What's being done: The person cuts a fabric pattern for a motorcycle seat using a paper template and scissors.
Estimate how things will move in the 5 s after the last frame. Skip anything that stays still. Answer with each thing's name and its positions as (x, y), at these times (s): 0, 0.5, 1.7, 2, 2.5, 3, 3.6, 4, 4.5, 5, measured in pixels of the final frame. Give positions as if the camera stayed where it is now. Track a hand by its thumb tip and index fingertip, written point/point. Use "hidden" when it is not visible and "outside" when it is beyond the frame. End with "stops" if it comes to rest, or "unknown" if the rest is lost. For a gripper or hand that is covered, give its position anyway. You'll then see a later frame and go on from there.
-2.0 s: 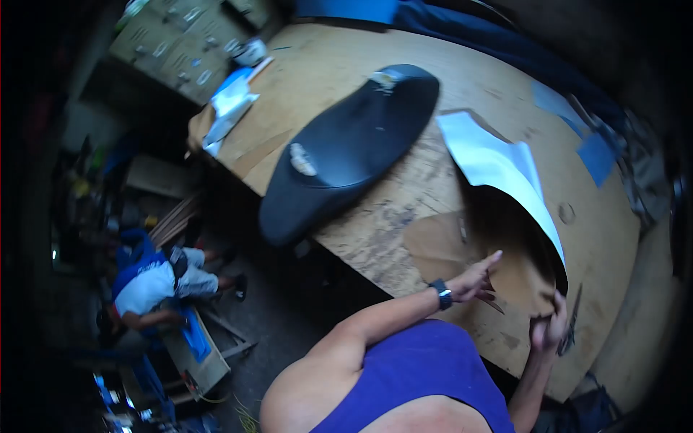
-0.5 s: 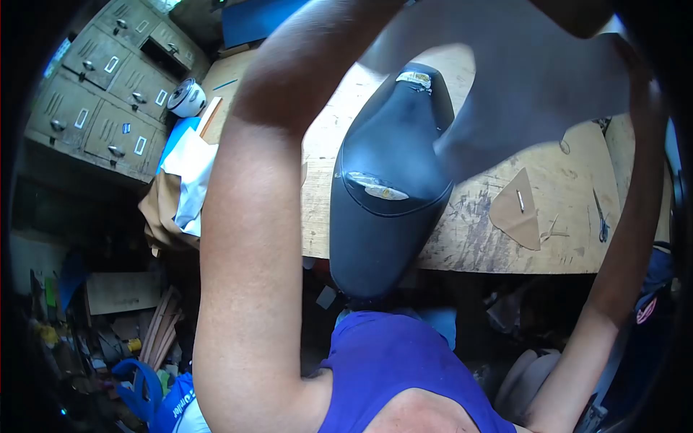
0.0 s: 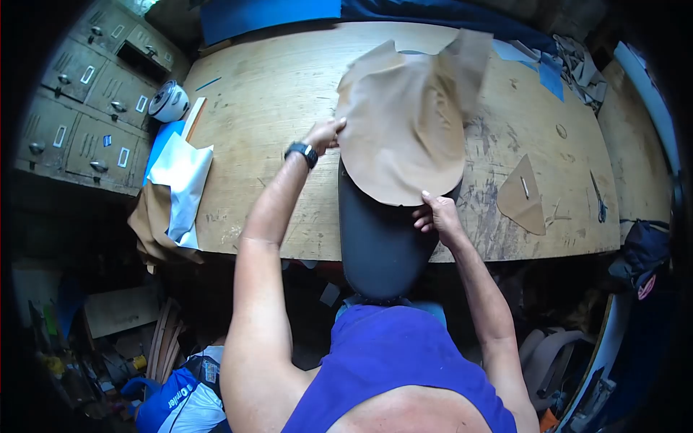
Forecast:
large tan vinyl seat cover piece: (406, 124) (404, 137) (406, 134) (400, 134) (394, 132) (393, 132) (405, 133) (404, 133) (398, 123) (394, 117)
left hand: (346, 119)/(350, 126) (343, 137)/(342, 141) (339, 121)/(335, 121) (343, 125)/(340, 125) (344, 124)/(345, 128) (341, 124)/(341, 128) (343, 122)/(346, 126) (346, 120)/(348, 123) (349, 125)/(346, 125) (360, 134)/(350, 121)
right hand: (424, 191)/(418, 204) (446, 187)/(452, 192) (463, 159)/(464, 167) (467, 131)/(458, 138) (463, 99)/(463, 97) (464, 121)/(461, 124) (467, 122)/(464, 125) (464, 122)/(466, 122) (459, 87)/(467, 81) (407, 76)/(410, 58)

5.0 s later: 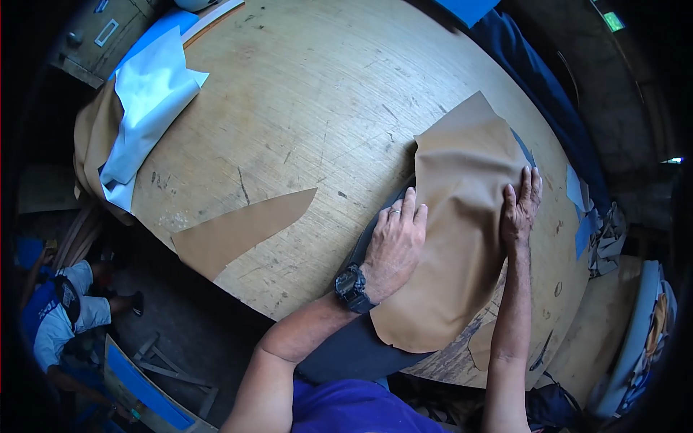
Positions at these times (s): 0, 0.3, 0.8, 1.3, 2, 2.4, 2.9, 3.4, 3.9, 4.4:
large tan vinyl seat cover piece: (460, 222) (454, 223) (451, 224) (442, 232) (441, 263) (449, 269) (469, 283) (483, 288) (484, 270) (483, 251)
left hand: (417, 232)/(418, 203) (421, 303)/(424, 265) (411, 317)/(418, 282) (401, 325)/(415, 294) (312, 365)/(305, 351) (311, 364)/(307, 349) (363, 290)/(365, 269) (397, 306)/(398, 274) (395, 338)/(399, 310) (396, 336)/(390, 307)
right hand: (509, 186)/(527, 168) (509, 186)/(528, 168) (514, 186)/(533, 170) (512, 183)/(535, 168) (389, 350)/(426, 327) (398, 354)/(438, 340) (445, 363)/(458, 352) (441, 366)/(456, 355) (458, 354)/(463, 343) (488, 279)/(477, 273)

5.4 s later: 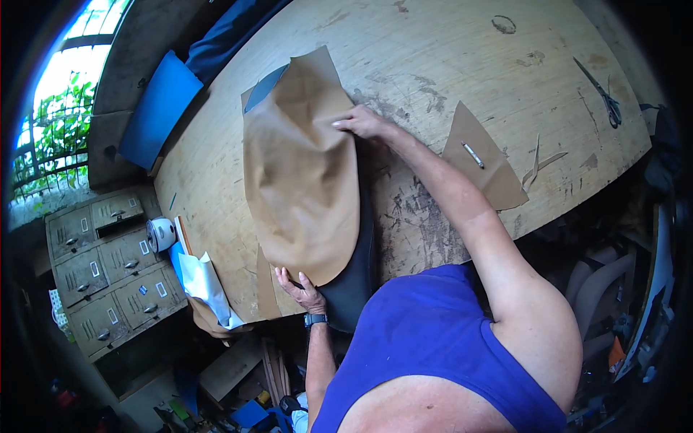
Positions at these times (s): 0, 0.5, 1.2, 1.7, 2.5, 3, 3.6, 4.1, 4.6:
large tan vinyl seat cover piece: (301, 168) (303, 173) (279, 176) (274, 180) (307, 166) (298, 169) (323, 257) (310, 282) (319, 281)
left hand: (301, 274)/(283, 268) (301, 274)/(283, 269) (313, 265)/(295, 254) (319, 262)/(302, 252) (298, 264)/(274, 264) (277, 262)/(273, 261) (325, 350)/(325, 344) (328, 354)/(325, 346) (249, 340)/(244, 333)
right hand: (329, 123)/(339, 127) (344, 127)/(355, 133) (299, 248)/(283, 233) (247, 156)/(239, 136) (366, 192)/(371, 186) (345, 154)/(348, 147) (372, 136)/(370, 130) (323, 222)/(314, 209) (375, 223)/(366, 220)

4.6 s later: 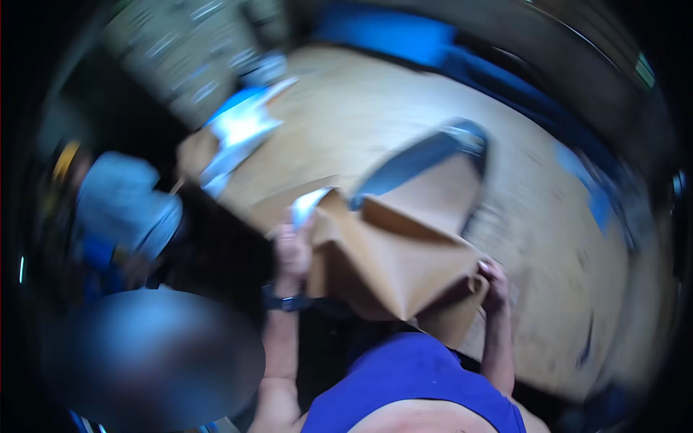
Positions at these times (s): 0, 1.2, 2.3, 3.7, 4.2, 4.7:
large tan vinyl seat cover piece: (395, 254) (543, 255) (542, 269) (547, 279) stops
metal scissors: (587, 341) (587, 341) (587, 341) (576, 363) (541, 395) (542, 383)
left hand: (307, 218)/(310, 207) (480, 305)/(475, 301) (478, 320)/(471, 318) (530, 349)/(525, 351) (540, 360)/(536, 364) (544, 352)/(542, 357)
right hand: (482, 265)/(474, 259) (573, 338)/(583, 335) (561, 362)/(559, 367) (567, 376)/(566, 381) (536, 412)/(534, 417) (537, 398)/(537, 403)

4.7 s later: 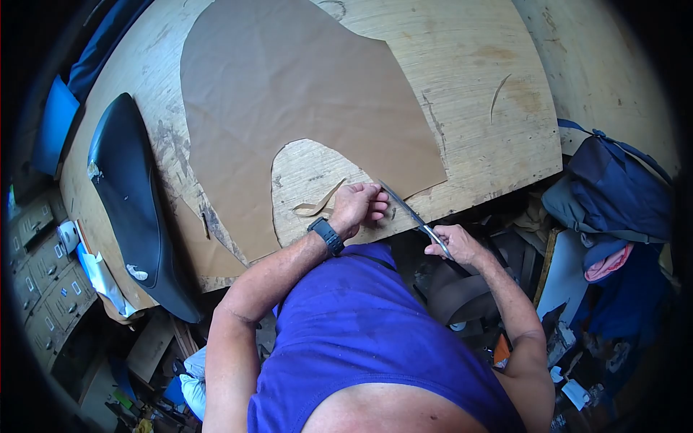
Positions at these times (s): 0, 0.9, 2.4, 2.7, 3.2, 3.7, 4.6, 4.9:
large tan vinyl seat cover piece: (292, 95) (291, 100) (276, 85) stops
metal scissors: (420, 223) (410, 212) (468, 120) (470, 132) stops
white marking pen: (206, 224) (206, 224) (201, 230) (226, 277) (262, 330) (247, 322) (354, 272) (362, 255)
rounded triangular tan vinyl scrap: (206, 247) (206, 247) (206, 247) (206, 247) (210, 237) (221, 241) (510, 79) (510, 79)
left hand: (375, 184)/(382, 191) (373, 185)/(380, 191) (213, 251)/(208, 248) (205, 235)/(204, 236) (262, 335)/(262, 333) (247, 330)/(243, 324) (350, 282)/(340, 261) (364, 284)/(342, 254)
right hand: (424, 252)/(442, 249) (415, 242)/(438, 239) (474, 158)/(481, 145) (384, 163)/(390, 146) (222, 259)/(202, 234) (210, 275)/(217, 271) (359, 263)/(348, 265) (363, 248)/(354, 251)

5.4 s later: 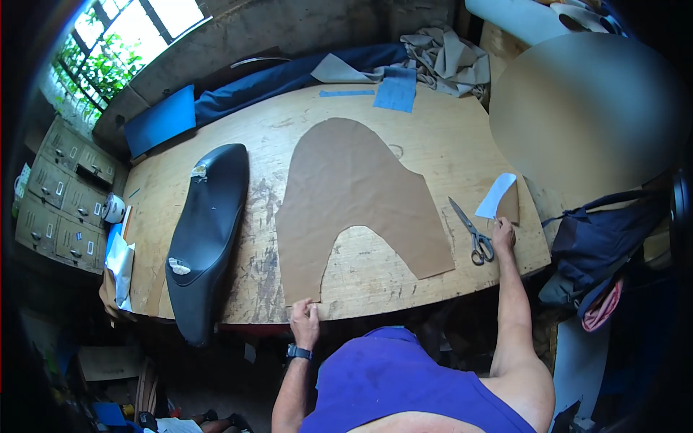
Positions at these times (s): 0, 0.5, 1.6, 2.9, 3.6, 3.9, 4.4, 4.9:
large tan vinyl seat cover piece: (352, 193) (356, 201) (348, 196) hidden (347, 183) (343, 183) (334, 201) (334, 201)
metal scissors: (474, 233) (474, 231) (406, 162) (394, 151) (392, 148) (430, 147) (468, 180) (468, 180)
left hand: (314, 306)/(309, 300) (280, 302)/(277, 303) (412, 196)/(406, 181) unknown
right hand: (495, 222)/(498, 220) (476, 261)/(482, 249) (408, 173)/(426, 182) (392, 159)/(409, 167) (391, 157)/(406, 164) (428, 161)/(438, 163) (451, 228)/(455, 216) (342, 322)/(341, 319)

